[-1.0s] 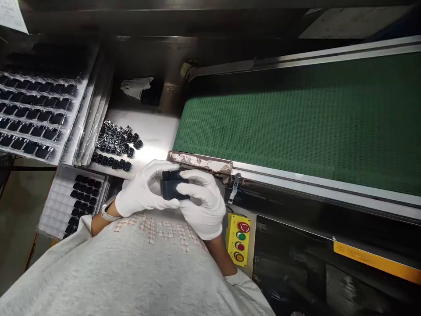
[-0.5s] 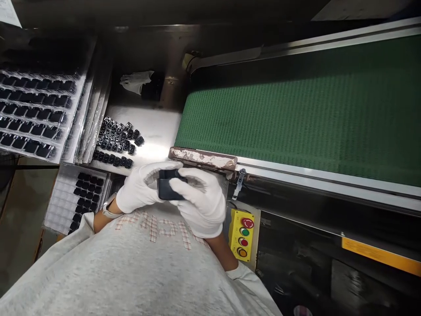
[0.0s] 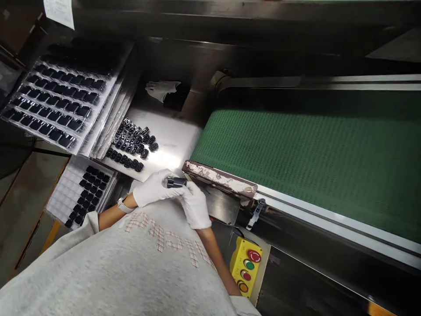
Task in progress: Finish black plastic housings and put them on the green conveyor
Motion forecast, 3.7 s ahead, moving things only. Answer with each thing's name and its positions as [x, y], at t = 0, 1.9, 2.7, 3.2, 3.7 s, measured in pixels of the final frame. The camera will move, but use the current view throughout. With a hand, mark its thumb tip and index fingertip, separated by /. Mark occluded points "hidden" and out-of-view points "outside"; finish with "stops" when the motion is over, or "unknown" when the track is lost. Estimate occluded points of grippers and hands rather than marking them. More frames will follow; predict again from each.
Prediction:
black plastic housing: [176, 183] [314, 227] [191, 198] [175, 193] [169, 188]
left hand: [186, 192]/[179, 182] [307, 261]/[357, 198] [216, 221]/[208, 187] [198, 215]/[189, 181] [186, 203]/[171, 169]
right hand: [179, 184]/[178, 188] [328, 250]/[315, 198] unknown

